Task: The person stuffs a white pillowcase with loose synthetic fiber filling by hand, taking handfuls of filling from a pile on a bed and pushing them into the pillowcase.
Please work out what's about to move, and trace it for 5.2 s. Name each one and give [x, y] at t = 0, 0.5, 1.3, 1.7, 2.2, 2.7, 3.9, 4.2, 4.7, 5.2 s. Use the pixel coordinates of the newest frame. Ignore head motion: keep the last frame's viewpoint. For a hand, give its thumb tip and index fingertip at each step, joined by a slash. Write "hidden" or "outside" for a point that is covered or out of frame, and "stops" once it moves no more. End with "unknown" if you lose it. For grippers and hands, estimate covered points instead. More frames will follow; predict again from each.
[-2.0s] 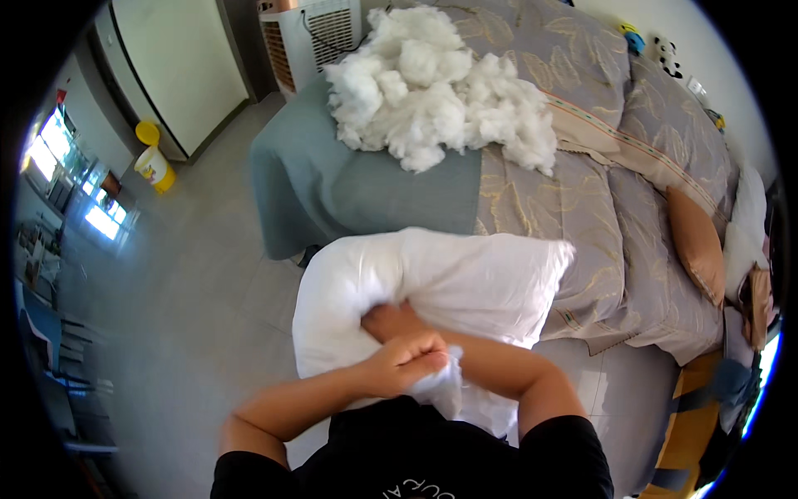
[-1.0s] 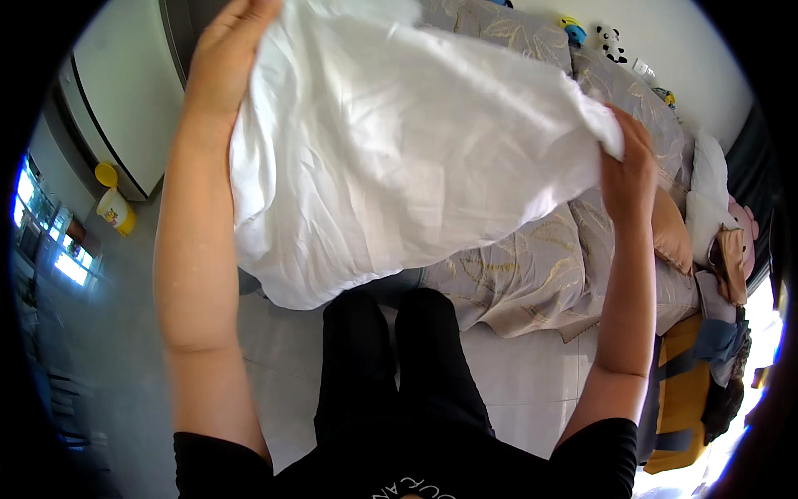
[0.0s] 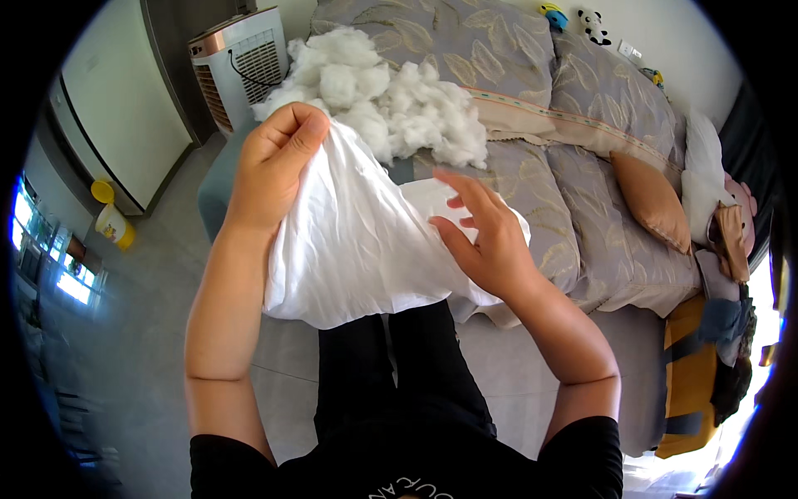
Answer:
white pillowcase: [374, 243] [397, 245] [369, 203] [408, 305] [403, 292] [337, 197] [411, 267] [413, 263] [400, 246] [415, 270]
left hand: [320, 117]/[329, 125] [340, 297]/[334, 254] [267, 139]/[289, 140] [365, 347]/[372, 342] [362, 328]/[361, 314] [242, 153]/[247, 140] [355, 273]/[337, 257] [359, 292]/[334, 260] [292, 247]/[314, 220] [376, 277]/[392, 246]
right hand: [437, 233]/[430, 197] [486, 217]/[470, 198] [445, 152]/[462, 139] [381, 356]/[374, 331] [371, 323]/[373, 304] [426, 144]/[424, 139] [377, 293]/[366, 279] [372, 280]/[378, 270] [411, 276]/[392, 245] [448, 290]/[449, 286]

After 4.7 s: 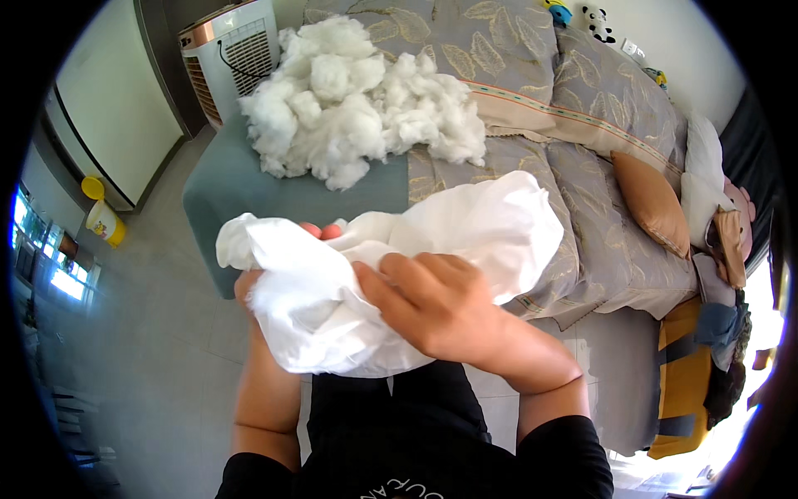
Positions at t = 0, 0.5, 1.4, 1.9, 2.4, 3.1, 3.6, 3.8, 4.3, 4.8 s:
white pillowcase: [393, 262] [412, 278] [400, 244] [398, 257] [368, 271] [411, 284] [416, 293] [413, 295] [419, 293] [397, 284]
left hand: [274, 262]/[298, 231] [366, 292]/[384, 259] [360, 242]/[358, 232] [381, 266]/[382, 261] [340, 260]/[339, 259] [429, 275]/[452, 242] [440, 291]/[473, 240] [435, 290]/[461, 242] [446, 283]/[476, 276] [408, 265]/[435, 249]
right hand: [406, 295]/[384, 263] [444, 299]/[444, 295] [475, 222]/[467, 189] [444, 254]/[438, 249] [400, 276]/[383, 262] [476, 262]/[490, 261] [481, 304]/[483, 245] [469, 273]/[464, 234] [496, 258]/[499, 232] [443, 225]/[443, 220]

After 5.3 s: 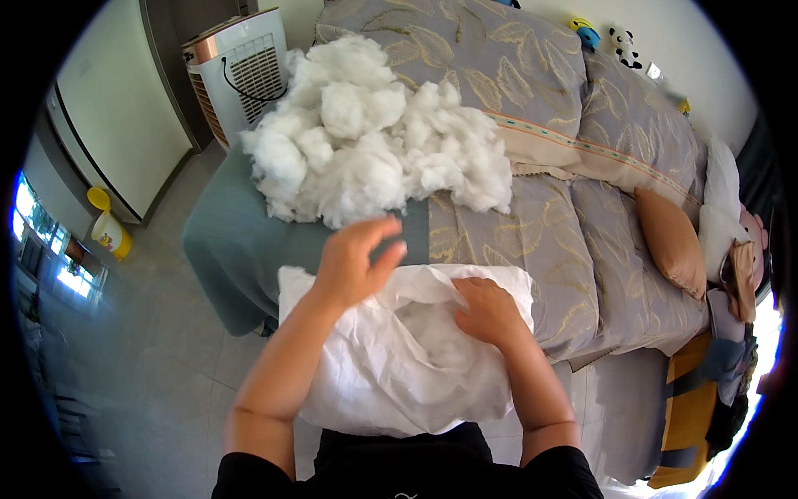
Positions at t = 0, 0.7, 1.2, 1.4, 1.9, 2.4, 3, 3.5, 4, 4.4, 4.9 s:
white pillowcase: [399, 349] [436, 331] [450, 424] stops
handful of white fiber filling: [359, 190] [391, 186] [412, 220] [420, 216] [434, 273] [435, 314] [439, 336] [472, 347] [460, 335] [438, 302] [421, 315]
left hand: [401, 253]/[396, 231] [368, 192]/[370, 178] [385, 209]/[405, 193] [376, 209]/[386, 203] [408, 264]/[424, 254] [431, 296]/[427, 278] [420, 289]/[430, 299] [454, 334]/[451, 336] [467, 349]/[458, 304] [405, 297]/[395, 273] [429, 329]/[420, 300]
right hand: [459, 309]/[457, 287] [424, 304]/[429, 284] [441, 258]/[464, 228] [447, 239]/[462, 216] [461, 268]/[474, 242] [455, 318]/[462, 286] [439, 346]/[448, 314] [464, 354]/[466, 326] [451, 340]/[461, 305] [493, 319]/[503, 296] [466, 330]/[465, 317]

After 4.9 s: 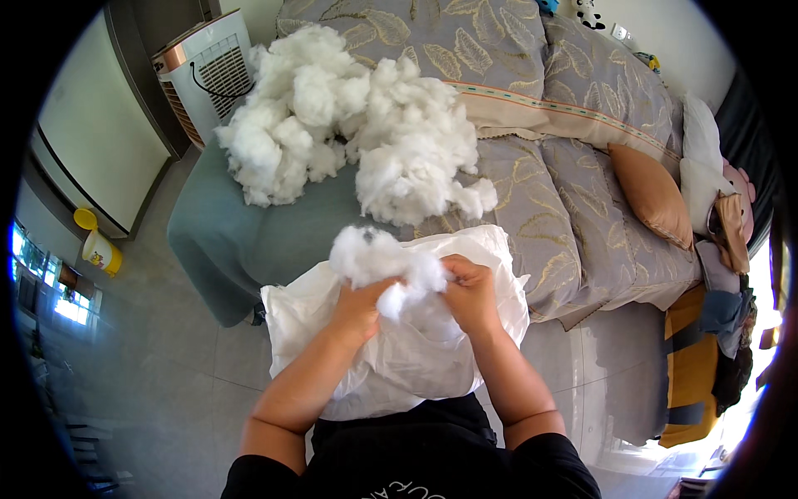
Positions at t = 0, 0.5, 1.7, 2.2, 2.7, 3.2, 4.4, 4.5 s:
handful of white fiber filling: [388, 266] [423, 289] [428, 271] [427, 270] [427, 278] [426, 274] [463, 266] [463, 266]
left hand: [399, 281]/[389, 256] [426, 302]/[426, 276] [387, 245]/[386, 241] [393, 252]/[394, 243] [416, 274]/[412, 269] [395, 251]/[406, 251] [387, 259]/[384, 253] [379, 251]/[376, 247]
right hand: [437, 280]/[434, 268] [431, 295]/[435, 274] [462, 279]/[473, 256] [472, 276]/[474, 255] [429, 293]/[433, 270] [438, 311]/[444, 279] [477, 277]/[483, 264] [485, 273]/[492, 259]

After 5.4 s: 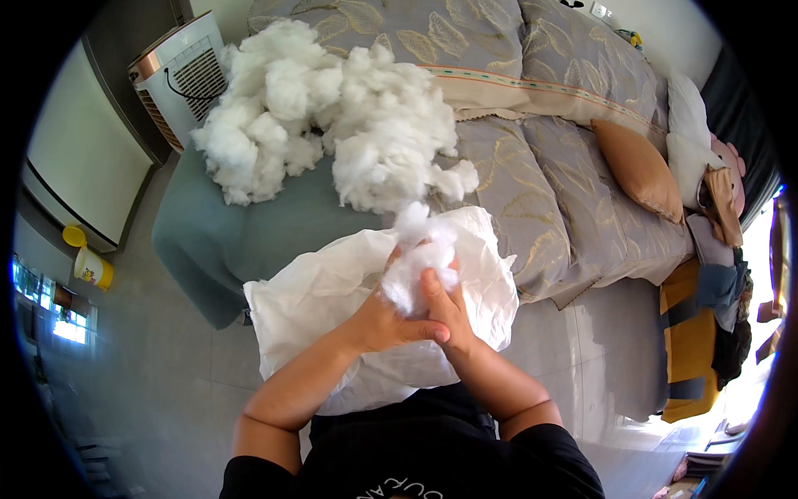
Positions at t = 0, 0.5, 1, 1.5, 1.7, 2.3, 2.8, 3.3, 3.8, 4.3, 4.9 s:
white pillowcase: [368, 306] [386, 334] [388, 322] [389, 317] [393, 318] [382, 312] stops
handful of white fiber filling: [419, 259] [387, 256] hidden hidden hidden hidden hidden hidden hidden hidden hidden
handful of white fiber filling: hidden hidden [395, 178] [395, 178] [401, 176] [363, 154] [367, 171] [394, 151] [478, 121] [349, 182] [383, 196]
left hand: [441, 321]/[429, 253] [398, 280]/[392, 245] [412, 263]/[409, 250] [397, 275]/[399, 251] [406, 296]/[409, 266] [369, 198]/[355, 173] [366, 208]/[353, 185] [383, 180]/[346, 138] [317, 200]/[303, 179] [344, 193]/[348, 186] [319, 214]/[323, 206]
right hand: [427, 271]/[427, 246] [452, 296]/[457, 276] [416, 289]/[419, 265] [415, 285]/[404, 270] [449, 183]/[463, 165] [394, 145]/[394, 139] [383, 159]/[380, 149] [431, 132]/[417, 119] [489, 141]/[473, 125] [374, 235]/[372, 199] [517, 183]/[512, 165]

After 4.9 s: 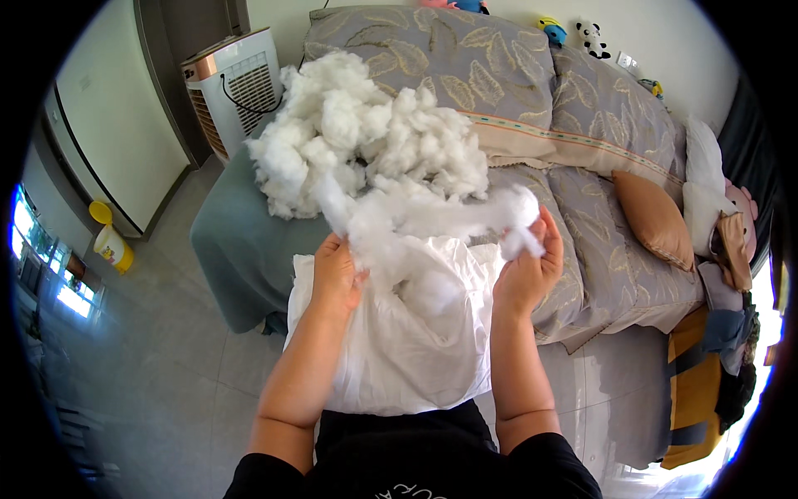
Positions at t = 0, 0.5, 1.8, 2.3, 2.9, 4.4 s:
handful of white fiber filling: [424, 225] [430, 244] [429, 263] [430, 269] [440, 256] [423, 272]
left hand: [366, 234]/[369, 227] [375, 250]/[377, 240] [405, 264]/[406, 256] [416, 272]/[409, 259] [419, 289]/[418, 274] [394, 240]/[418, 249]
right hand: [538, 222]/[534, 207] [476, 235]/[484, 217] [443, 274]/[450, 254] [429, 287]/[437, 259] [427, 271]/[439, 250] [425, 263]/[429, 258]

